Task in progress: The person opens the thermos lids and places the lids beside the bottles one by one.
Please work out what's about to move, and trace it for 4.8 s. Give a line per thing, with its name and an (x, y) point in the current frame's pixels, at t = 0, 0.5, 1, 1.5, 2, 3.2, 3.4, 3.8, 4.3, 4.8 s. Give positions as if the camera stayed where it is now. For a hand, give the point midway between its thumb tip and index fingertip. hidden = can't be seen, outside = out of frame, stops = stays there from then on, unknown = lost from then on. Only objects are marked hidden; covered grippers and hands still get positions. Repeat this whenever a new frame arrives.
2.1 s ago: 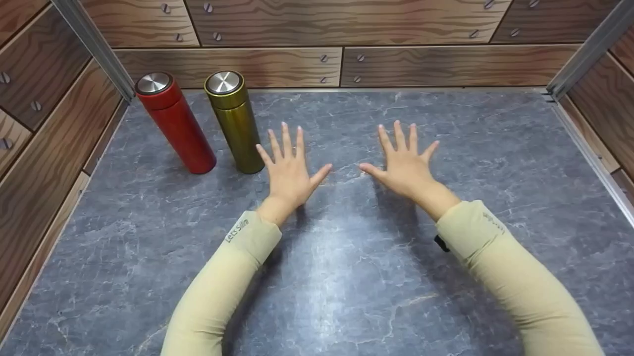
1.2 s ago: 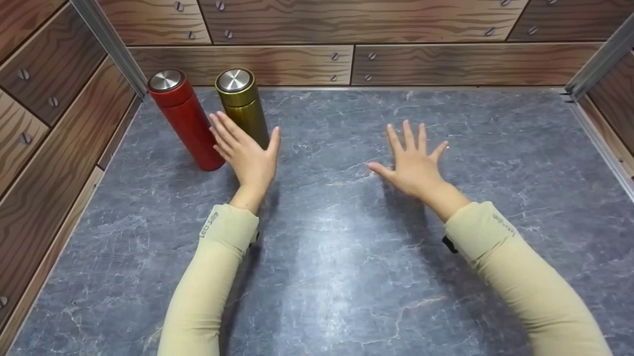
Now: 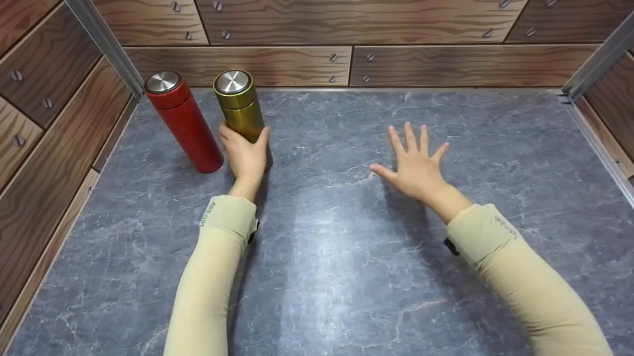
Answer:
gold thermos bottle: (247, 127) (248, 126) (259, 127) (286, 129) (305, 133) (325, 134) (325, 134) (324, 135) (325, 136) (332, 141)
gold thermos lid: (234, 87) (234, 87) (259, 85) (306, 91) (340, 102) (373, 115) (373, 116) (373, 116) (376, 121) (385, 127)
left hand: (258, 130) (262, 129) (273, 128) (299, 130) (318, 134) (338, 138) (340, 139) (339, 139) (342, 140) (349, 144)

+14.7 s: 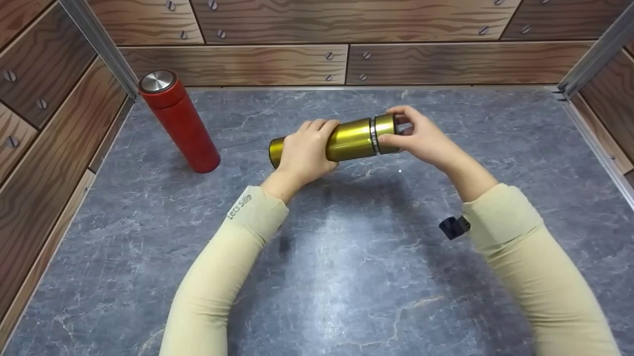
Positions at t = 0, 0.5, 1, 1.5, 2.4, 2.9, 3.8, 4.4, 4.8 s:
gold thermos bottle: (327, 143) (326, 142) (324, 139) (324, 138) (326, 138) (325, 137) (326, 138) (330, 137) (339, 132)
gold thermos lid: (387, 133) (390, 132) (409, 134) (408, 165) (402, 181) (400, 183) (403, 189) stops
left hand: (346, 148) (345, 147) (341, 143) (342, 143) (342, 144) (342, 143) (344, 144) (346, 142) (352, 137)
right hand: (390, 133) (394, 132) (407, 139) (409, 168) (408, 186) (406, 189) (413, 194) (413, 192) (421, 190)

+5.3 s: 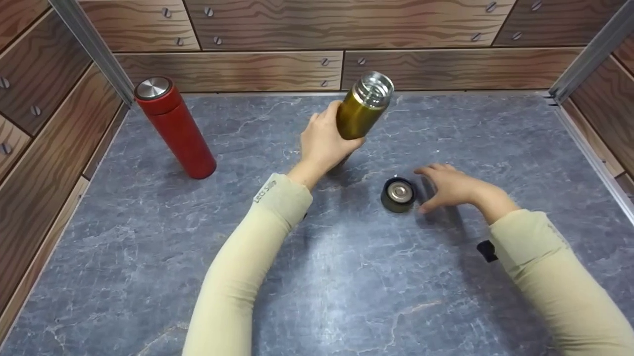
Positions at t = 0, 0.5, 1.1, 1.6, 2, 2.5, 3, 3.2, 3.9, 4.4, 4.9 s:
gold thermos bottle: (351, 126) (366, 123) (378, 126) stops
left hand: (362, 129) (377, 127) (387, 129) (387, 126) (386, 125) (375, 127) (351, 129) (342, 132) (326, 139) (310, 142) (283, 142)
right hand: (421, 196) (425, 195) (428, 196) (429, 198) (431, 196) (428, 180) (415, 170) (408, 168) (388, 168) (376, 167) (366, 167)

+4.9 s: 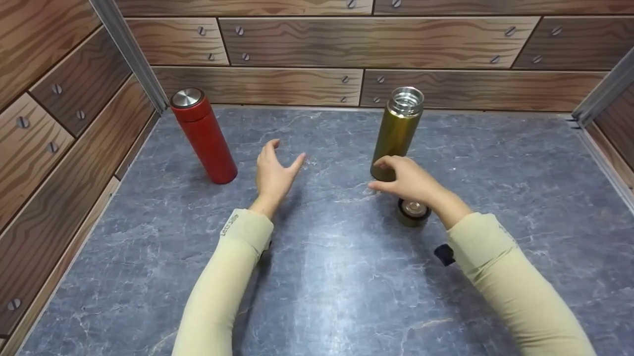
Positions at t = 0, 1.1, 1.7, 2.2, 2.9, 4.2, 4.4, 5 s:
red thermos with lid: (205, 137) (205, 137) (205, 135) (204, 135) (227, 130) (289, 146) (295, 149) (311, 156)
left hand: (301, 153) (217, 150) (222, 144) (219, 145) (242, 139) (303, 152) (309, 155) (324, 162)

